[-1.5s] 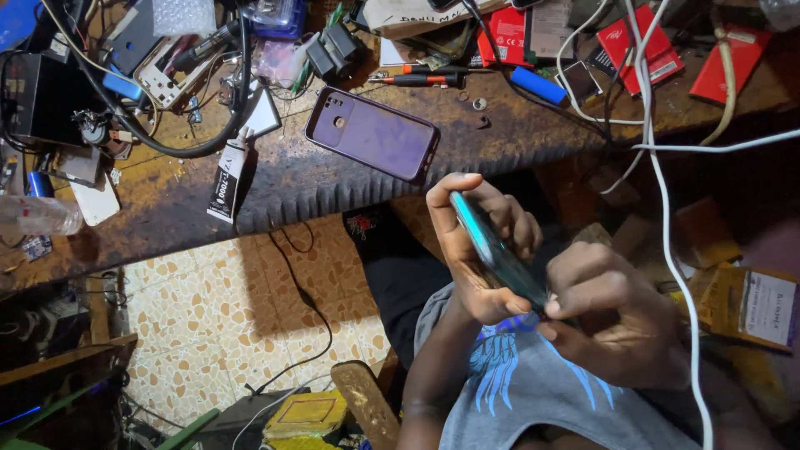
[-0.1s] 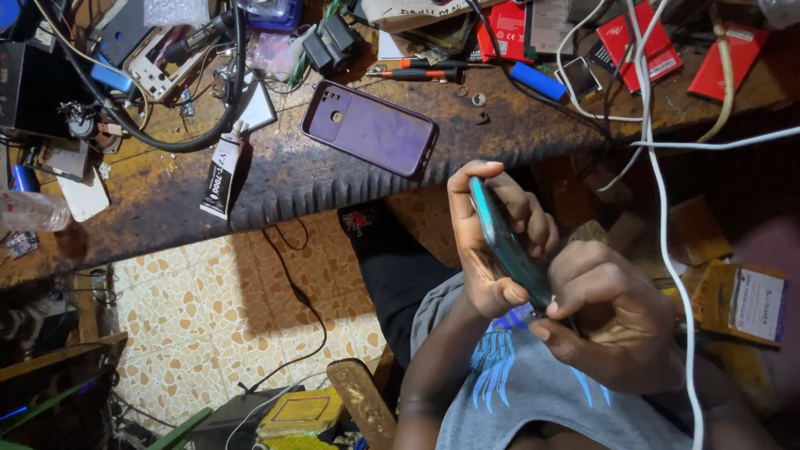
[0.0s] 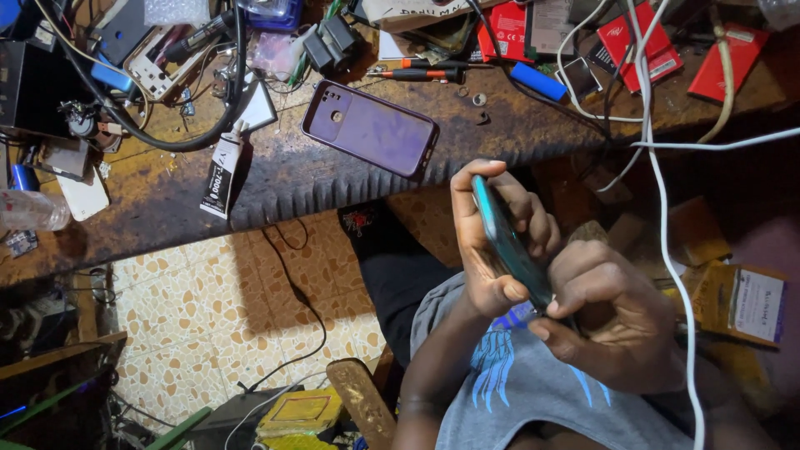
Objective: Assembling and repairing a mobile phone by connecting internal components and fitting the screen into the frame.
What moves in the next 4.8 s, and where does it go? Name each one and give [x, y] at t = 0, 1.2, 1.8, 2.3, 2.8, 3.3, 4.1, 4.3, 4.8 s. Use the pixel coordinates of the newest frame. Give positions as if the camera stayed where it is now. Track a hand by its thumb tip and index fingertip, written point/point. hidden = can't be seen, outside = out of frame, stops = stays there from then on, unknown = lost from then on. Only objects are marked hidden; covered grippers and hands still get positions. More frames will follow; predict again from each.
smartphone body with printed black screen film: [516, 247] [486, 222] [486, 173] [456, 156] [459, 162] [469, 160] [459, 142] [463, 147] [444, 150]
teal phone back cover with dark inside: [519, 245] [489, 221] [492, 169] [471, 152] [476, 158] [491, 159] [483, 142] [486, 148] [461, 149]
left hand: [516, 292]/[500, 174] [466, 182]/[465, 128] [526, 208]/[441, 116] [495, 194]/[411, 104] [495, 205]/[415, 105] [508, 211]/[428, 102] [511, 189]/[423, 81] [505, 195]/[414, 87] [482, 193]/[389, 83]
right hand: [536, 326]/[559, 311] [520, 317]/[506, 223] [532, 255]/[506, 209] [513, 251]/[493, 180] [508, 170]/[497, 116] [486, 138]/[462, 73] [475, 121]/[452, 52] [482, 124]/[461, 61] [468, 80]/[458, 22]

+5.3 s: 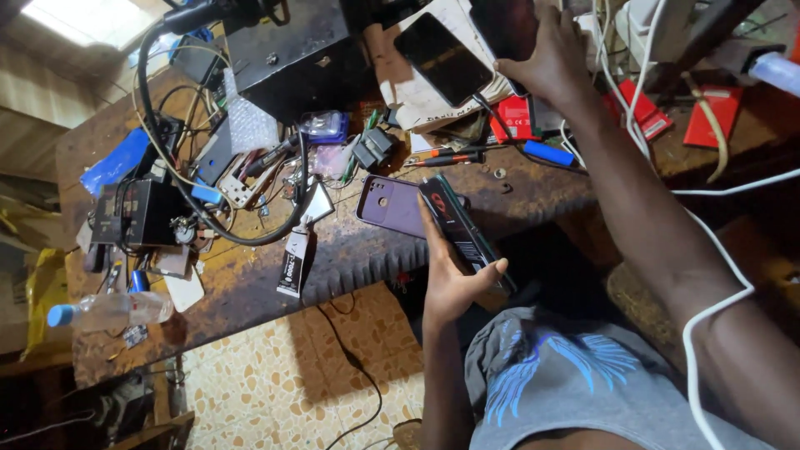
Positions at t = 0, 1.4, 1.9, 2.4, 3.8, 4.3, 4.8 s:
smartphone body with printed black screen film: [464, 234] [472, 244] [472, 246] [474, 250] [479, 246] stops
teal phone back cover with dark inside: [476, 231] [489, 242] [491, 243] [493, 247] [497, 243] [502, 246] [502, 247]
left hand: [504, 259]/[416, 196] [507, 274]/[422, 201] [516, 280]/[426, 204] [517, 280]/[423, 205] [515, 277]/[434, 201] [523, 281]/[434, 206] [527, 282]/[435, 208]
right hand: [498, 64]/outside [482, 229]/[444, 176] [478, 220]/[443, 179] [481, 224]/[446, 183] [490, 227]/[458, 180] [492, 222]/[463, 185] [489, 223]/[464, 184]

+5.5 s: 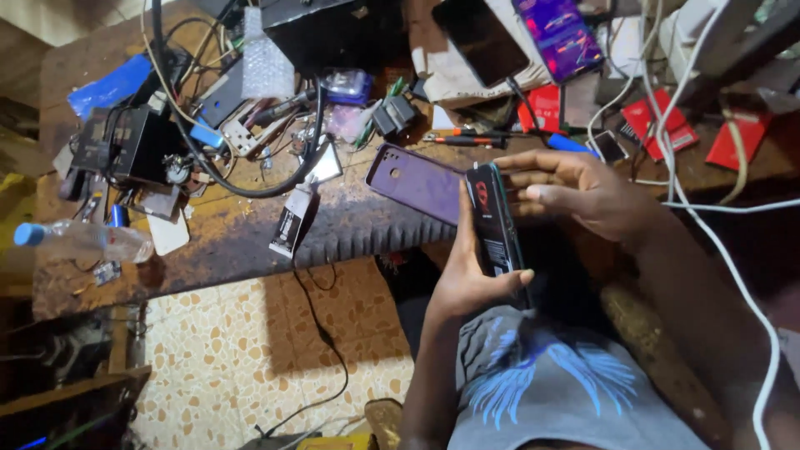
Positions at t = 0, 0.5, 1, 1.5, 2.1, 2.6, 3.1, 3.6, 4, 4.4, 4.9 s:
smartphone body with printed black screen film: [495, 230] [497, 259] [492, 265] [495, 256] [486, 238] [475, 226] [468, 188] [473, 173] [531, 142] [539, 182] [490, 175]
teal phone back cover with dark inside: [510, 230] [510, 259] [504, 265] [518, 257] [510, 239] [492, 227] [473, 187] [477, 169] [535, 110] [551, 144] [514, 174]
left hand: [532, 277]/[457, 179] [532, 317]/[459, 194] [529, 316]/[456, 202] [536, 299]/[447, 197] [518, 285]/[441, 180] [502, 268]/[442, 170] [486, 195]/[441, 157] [483, 169]/[455, 140] [489, 209]/[452, 163] [529, 226]/[527, 128] [527, 211]/[474, 159]
right hand: [526, 193]/[491, 163] [535, 229]/[500, 200] [527, 243]/[489, 202] [509, 227]/[485, 193] [512, 195]/[490, 177] [494, 175]/[480, 156] [500, 248]/[483, 196] [485, 233]/[483, 171] [564, 184]/[571, 104] [590, 217]/[555, 139] [519, 153]/[490, 133]

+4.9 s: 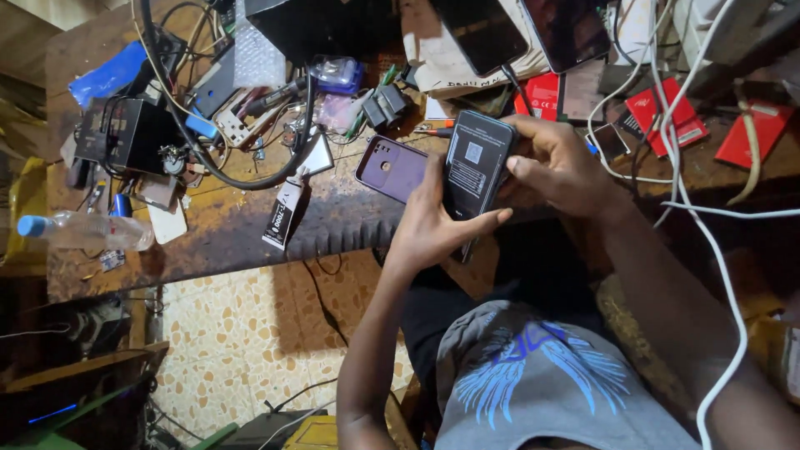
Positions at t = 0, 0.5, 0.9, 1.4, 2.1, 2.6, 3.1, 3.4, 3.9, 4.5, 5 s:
smartphone body with printed black screen film: [474, 179] [472, 174] [466, 166] [455, 154] [445, 137] [448, 133] [445, 140] [453, 149] [455, 151] [401, 172] [369, 206]
teal phone back cover with dark inside: [499, 179] [499, 169] [490, 160] [477, 148] [468, 132] [470, 129] [465, 135] [468, 143] [481, 146] [482, 140] [439, 36]
left hand: [509, 219]/[459, 161] [496, 177]/[463, 155] [491, 160]/[456, 149] [493, 148]/[461, 139] [480, 130]/[446, 127] [478, 128]/[449, 126] [473, 134]/[460, 135] [468, 138]/[467, 138] [468, 143]/[462, 133] [370, 162]/[433, 132] [325, 203]/[425, 151]
right hand: [504, 157]/[476, 134] [489, 176]/[473, 144] [463, 176]/[452, 138] [468, 203]/[479, 114] [474, 204]/[466, 183] [487, 203]/[485, 175] [469, 195]/[461, 162] [473, 182]/[466, 163] [492, 189]/[483, 156] [514, 175]/[505, 99] [458, 54]/[450, 6]

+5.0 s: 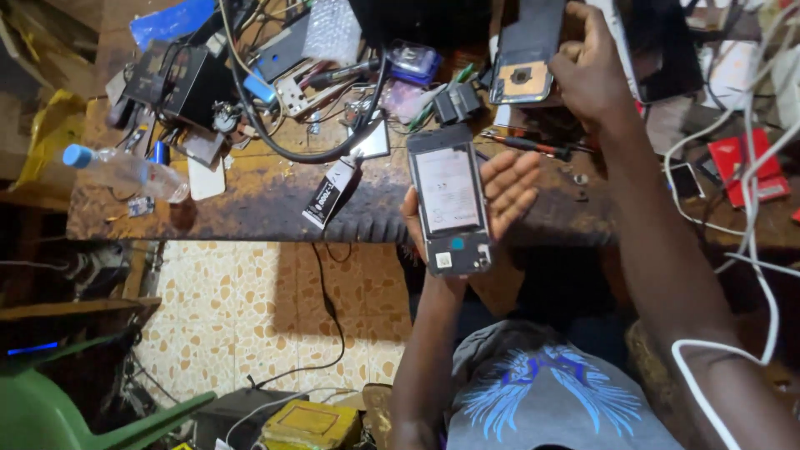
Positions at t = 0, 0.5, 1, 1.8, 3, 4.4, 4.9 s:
smartphone body with printed black screen film: [449, 200] [465, 191] [553, 225] [477, 166] [448, 183] [449, 168] [446, 167]
purple phone case: [465, 177] [465, 177] [465, 177] [461, 187] [448, 153] stops
left hand: [411, 189]/[512, 154] [426, 185]/[536, 149] [536, 255]/[592, 179] [470, 204]/[435, 161] [437, 202]/[447, 179] [449, 169]/[449, 165] [444, 167]/[446, 159]
right hand: [554, 61]/[557, 11] [601, 86]/[585, 119] [599, 221]/[574, 197] [489, 187]/[493, 162] [505, 163]/[509, 135] [454, 167]/[452, 160] [446, 163]/[444, 158]

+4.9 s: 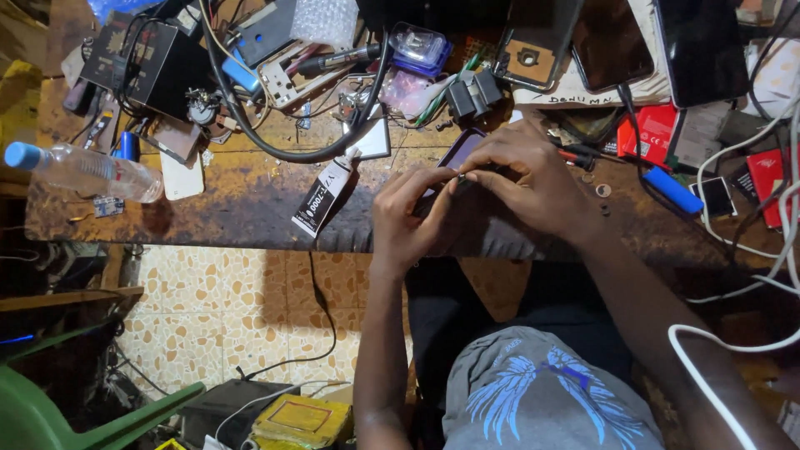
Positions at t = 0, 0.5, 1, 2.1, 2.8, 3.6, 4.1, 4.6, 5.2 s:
smartphone body with printed black screen film: [460, 183] [455, 178] [453, 176] [454, 182] [464, 173] [464, 171] [473, 170] [474, 195] [481, 209]
left hand: [457, 181]/[460, 173] [445, 172]/[452, 168] [444, 172]/[449, 168] [455, 189]/[454, 173] [456, 191]/[465, 172] [456, 188]/[458, 165] [462, 189]/[458, 171] [464, 198]/[464, 180] [492, 203]/[491, 172]
right hand: [460, 177]/[458, 172] [461, 179]/[458, 170] [458, 172]/[458, 170] [461, 164]/[465, 168] [469, 158]/[471, 160] [494, 153]/[493, 154] [533, 143]/[526, 154] [579, 176]/[569, 185] [526, 237]/[523, 241]

